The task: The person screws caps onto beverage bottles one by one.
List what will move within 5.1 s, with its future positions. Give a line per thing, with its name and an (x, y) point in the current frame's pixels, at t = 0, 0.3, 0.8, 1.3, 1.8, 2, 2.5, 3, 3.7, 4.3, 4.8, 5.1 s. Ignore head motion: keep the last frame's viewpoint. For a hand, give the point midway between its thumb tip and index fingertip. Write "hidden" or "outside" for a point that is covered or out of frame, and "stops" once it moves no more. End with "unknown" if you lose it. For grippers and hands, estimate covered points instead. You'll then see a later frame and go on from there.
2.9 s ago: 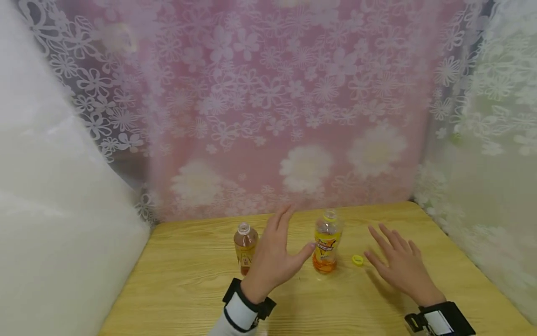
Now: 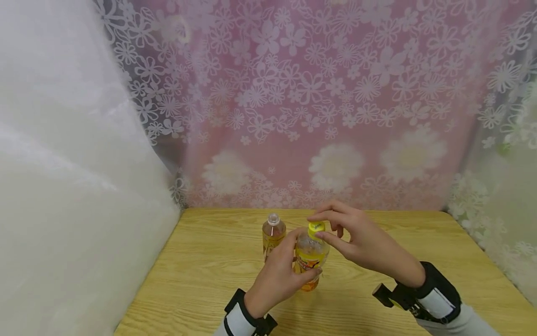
right hand: (316, 229) (316, 225) (315, 225) (318, 226) (317, 223) (317, 224) (322, 221) (319, 218) (320, 218) (319, 226) (323, 230) (324, 226)

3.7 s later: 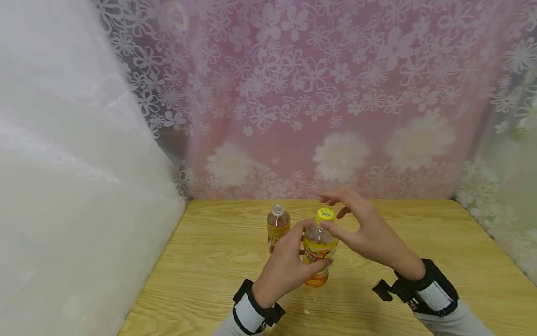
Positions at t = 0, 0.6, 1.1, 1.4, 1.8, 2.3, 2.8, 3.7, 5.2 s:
yellow bottle cap: (326, 215) (328, 216) (329, 219) (324, 220) (325, 224) (330, 227) (331, 222) (329, 230) (332, 220)
right hand: (324, 211) (324, 218) (327, 222) (328, 218) (326, 223) (329, 227) (326, 223) (329, 228) (328, 223)

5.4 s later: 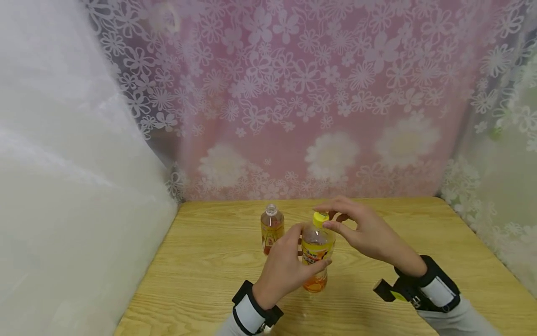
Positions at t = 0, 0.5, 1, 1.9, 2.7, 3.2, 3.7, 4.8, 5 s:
iced tea bottle with yellow label: (316, 256) (317, 262) (315, 258) (225, 209) (200, 190) stops
square bottle of dark amber tea: (272, 231) (272, 231) (272, 231) (272, 231) (272, 231) (272, 231) (272, 231) (299, 247) (303, 246)
yellow bottle cap: (321, 217) (323, 223) (322, 224) (217, 174) (193, 166) stops
white bottle cap: hidden hidden hidden (305, 242) (305, 242) (305, 242) (305, 242) (315, 224) (317, 221)
left hand: (326, 244) (327, 249) (324, 247) (233, 201) (201, 183) (259, 200) (280, 221) (312, 233) (316, 232)
right hand: (322, 218) (323, 226) (320, 225) (337, 211) (328, 236) (331, 233) (334, 236) (307, 236) (316, 222)

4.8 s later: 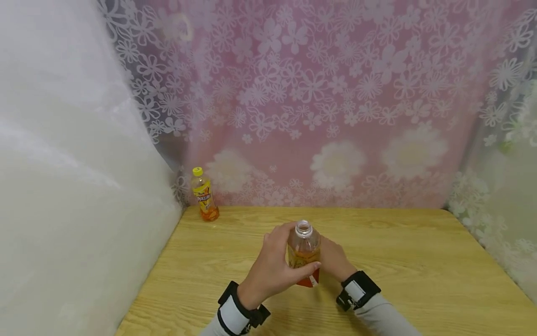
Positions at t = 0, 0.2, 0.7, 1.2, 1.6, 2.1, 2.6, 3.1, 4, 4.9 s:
square bottle of dark amber tea: (304, 256) (308, 255) (321, 251) (315, 250) (314, 252) (316, 256) (317, 255) (319, 259) stops
white bottle cap: (320, 233) (322, 230) (335, 215) (322, 219) (320, 222) (321, 222) (321, 222) (325, 225) (329, 224) (334, 228)
left hand: (318, 242) (321, 242) (332, 238) (328, 238) (327, 240) (330, 242) (331, 241) (333, 245) (335, 246) (339, 249)
right hand: (312, 245) (321, 231) (335, 215) (323, 221) (320, 224) (322, 226) (323, 221) (324, 225) (328, 224) (334, 231)

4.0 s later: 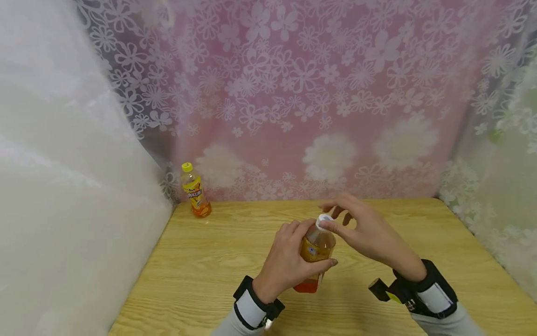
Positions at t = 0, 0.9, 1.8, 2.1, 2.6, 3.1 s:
white bottle cap: (325, 220) (329, 224) (327, 228) (331, 232) (317, 223) hidden
left hand: (331, 241) (335, 244) (336, 244) (339, 246) (321, 233) unknown
right hand: (323, 220) (329, 227) (326, 230) (327, 233) (327, 225) unknown

